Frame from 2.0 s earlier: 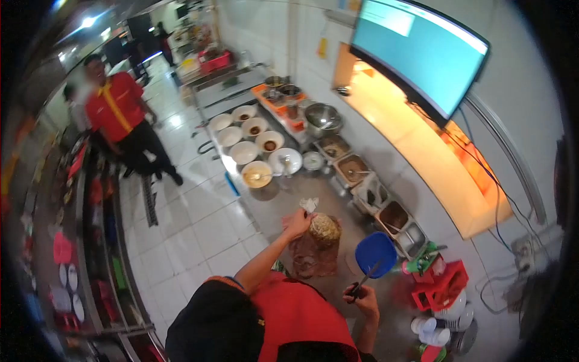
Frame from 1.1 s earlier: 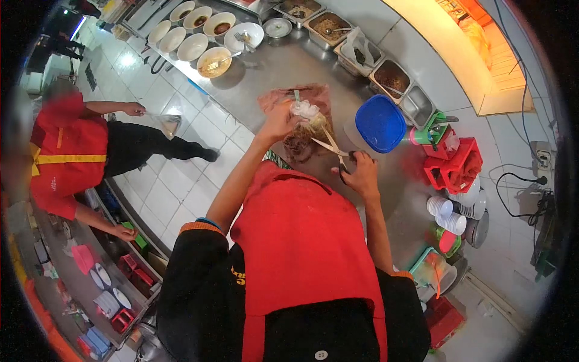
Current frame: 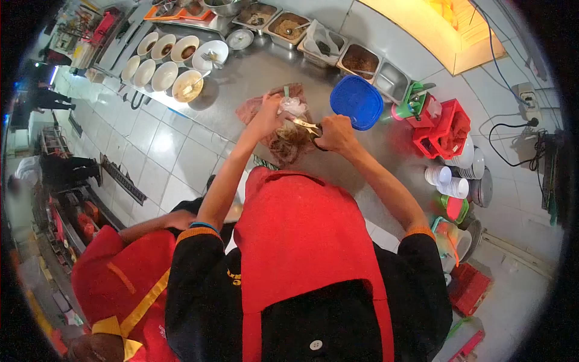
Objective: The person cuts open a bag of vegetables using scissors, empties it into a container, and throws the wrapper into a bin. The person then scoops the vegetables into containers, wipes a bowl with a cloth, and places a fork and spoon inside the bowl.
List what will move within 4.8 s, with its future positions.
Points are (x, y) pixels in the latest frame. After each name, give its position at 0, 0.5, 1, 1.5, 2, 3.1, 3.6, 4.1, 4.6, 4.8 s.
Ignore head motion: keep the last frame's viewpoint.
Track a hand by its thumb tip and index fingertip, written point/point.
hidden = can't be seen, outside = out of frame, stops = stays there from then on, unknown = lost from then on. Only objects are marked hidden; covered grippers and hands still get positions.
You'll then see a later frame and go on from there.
clear plastic vegetable bag: (291, 127) (288, 122) (286, 119) (287, 116) (289, 117) (281, 115) (284, 114) (289, 118) stops
black-handled scissors: (311, 129) (307, 122) (302, 120) (323, 153) (324, 169) stops
blue container lid: (356, 102) (356, 102) (356, 102) (356, 102) (353, 102) (347, 120) (341, 148) (351, 161) (382, 146) (417, 144)
clear square plastic container: (351, 113) (351, 113) (351, 113) (351, 113) (348, 112) (345, 126) (339, 152) (336, 151) (352, 132) (352, 132)
left hand: (290, 115)/(293, 107) (284, 110)/(288, 103) (282, 105)/(283, 99) (278, 100)/(281, 101) (276, 98)/(279, 99) (282, 96)/(285, 95) (277, 101)/(279, 100) (272, 100)/(274, 99) (275, 98)/(277, 97) (278, 98)/(283, 100)
right hand: (321, 136)/(328, 130) (316, 130)/(321, 123) (309, 128)/(316, 121) (329, 168)/(340, 153) (347, 84)/(353, 82) (336, 71)/(343, 79) (352, 134)/(362, 122) (364, 143)/(365, 135) (393, 141)/(398, 134) (429, 146)/(432, 149)

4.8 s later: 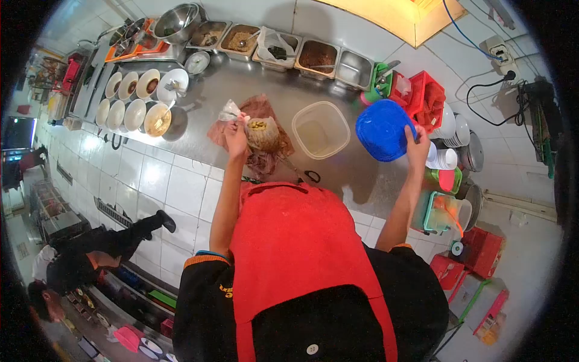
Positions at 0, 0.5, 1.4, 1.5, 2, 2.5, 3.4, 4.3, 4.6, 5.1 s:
clear plastic vegetable bag: (258, 130) (260, 133) (358, 99) (363, 104) (366, 102) (356, 105) (343, 112) (323, 118) (340, 111) (341, 108)
blue container lid: (385, 130) (354, 171) stops
left hand: (240, 116)/(245, 116) (247, 120)/(251, 121) (380, 82)/(380, 80) (382, 92)/(381, 90) (353, 104)/(359, 98) (323, 118)/(323, 111) (298, 139)/(309, 131) (309, 133)/(310, 127) (306, 119)/(307, 119) (310, 96)/(310, 89)
right hand: (402, 127)/(406, 130) (382, 152)/(387, 152) (385, 89)/(366, 83) (391, 91)/(375, 87) (395, 87)/(380, 85) (399, 84)/(385, 86) (383, 82)/(373, 83) (342, 100)/(339, 93) (403, 102)/(398, 92) (362, 172)/(376, 173)

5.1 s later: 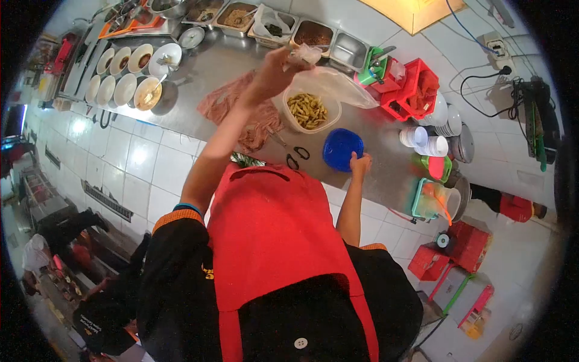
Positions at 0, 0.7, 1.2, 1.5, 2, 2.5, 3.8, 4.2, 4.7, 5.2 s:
clear plastic vegetable bag: (335, 81) (236, 90) (234, 92) (234, 92) (234, 92) (235, 91) (187, 148) (185, 203) (219, 209) (318, 248)
blue container lid: (343, 149) (325, 103) (310, 103) (314, 103) (315, 104) (324, 121) (327, 105) stops
clear square plastic container: (310, 108) (310, 108) (310, 108) (310, 108) (311, 109) (319, 126) (317, 112) stops
left hand: (305, 66)/(306, 59) (245, 118)/(251, 108) (303, 88)/(293, 69) (304, 92)/(298, 76) (304, 89)/(299, 76) (240, 117)/(220, 108) (186, 159)/(179, 147) (185, 206)/(175, 198) (215, 208)/(217, 201) (321, 253)/(322, 254)
right hand: (352, 152)/(366, 154) (347, 95)/(350, 90) (333, 88)/(337, 81) (336, 70)/(350, 56) (328, 87)/(335, 86) (335, 130)/(328, 139) (341, 111)/(336, 119) (342, 146)/(338, 148) (316, 206)/(319, 206) (323, 264)/(341, 252)

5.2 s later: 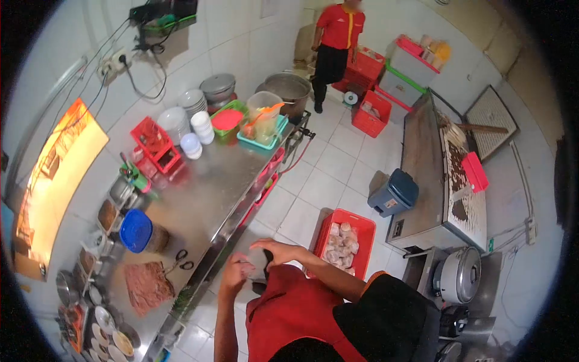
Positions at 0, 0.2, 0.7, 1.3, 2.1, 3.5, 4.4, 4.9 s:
clear plastic vegetable bag: (251, 268) (282, 261) (331, 233) (344, 271) (402, 327) (435, 229) (385, 198) (392, 171)
left hand: (247, 270)/(251, 268) (275, 259)/(283, 257) (324, 228)/(326, 216) (334, 268)/(336, 258) (401, 324)/(407, 321) (433, 230)/(434, 228) (386, 198)/(381, 196) (391, 170)/(385, 168)
right hand: (267, 267)/(252, 248) (287, 262)/(271, 246) (329, 229)/(326, 220) (362, 271)/(362, 260) (398, 331)/(402, 324) (445, 259)/(444, 257) (423, 189)/(422, 192) (417, 189)/(419, 196)

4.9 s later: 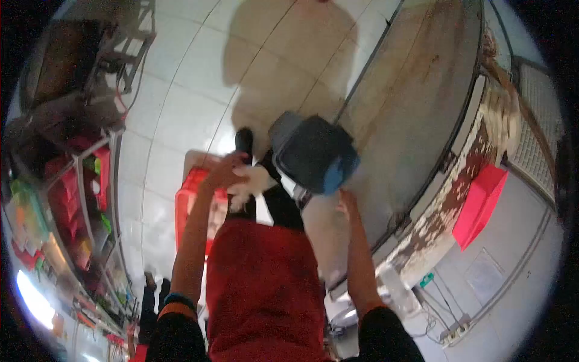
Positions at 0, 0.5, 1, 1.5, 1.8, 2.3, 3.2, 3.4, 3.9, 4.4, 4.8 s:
clear plastic vegetable bag: (251, 185) (292, 151) (275, 142) (300, 128) (336, 96) (337, 78) (334, 83) (333, 81) (339, 86) (299, 85) (297, 145)
dark blue trash bin lid: (317, 154) (320, 147) (311, 135) (333, 143) (352, 127) (349, 113) (353, 121) (351, 120) (349, 125) (351, 126) (343, 128)
left hand: (250, 179)/(246, 157) (296, 146)/(290, 137) (274, 136)/(270, 123) (296, 121)/(284, 125) (330, 100)/(321, 85) (306, 84)/(328, 65) (324, 82)/(310, 76) (327, 79)/(309, 79) (333, 82)/(315, 77) (293, 89)/(276, 94) (286, 148)/(282, 147)
right hand: (339, 188)/(345, 191) (336, 165)/(337, 171) (341, 158)/(341, 162) (371, 161)/(368, 162) (384, 135)/(375, 152) (388, 123)/(379, 140) (390, 126)/(381, 142) (388, 127)/(378, 142) (375, 138)/(371, 150) (386, 138)/(370, 154) (382, 138)/(373, 142)

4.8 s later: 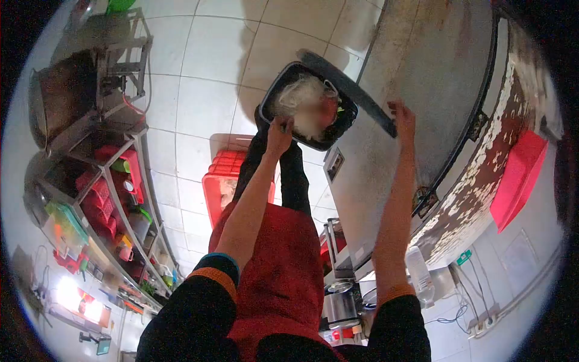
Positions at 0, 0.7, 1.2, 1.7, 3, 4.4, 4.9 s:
blue container lid: hidden (108, 295) (108, 295) (108, 295) (108, 295) (108, 295) (94, 273)
dark blue trash bin lid: (349, 91) (292, 124) (292, 124) hidden hidden hidden hidden
small translucent plastic cup: hidden hidden hidden hidden (73, 282) (73, 262) (72, 258)
left hand: (292, 121)/(289, 121) (208, 239)/(211, 239) (259, 252)/(267, 254) (168, 254)/(174, 250) (115, 296)/(116, 295) (77, 264)/(79, 262) (78, 271)/(78, 268)
right hand: (397, 98)/(390, 103) (298, 204)/(308, 203) (219, 184)/(235, 176) (137, 185)/(140, 172) (82, 282)/(82, 278) (71, 254)/(70, 247) (69, 264)/(67, 257)

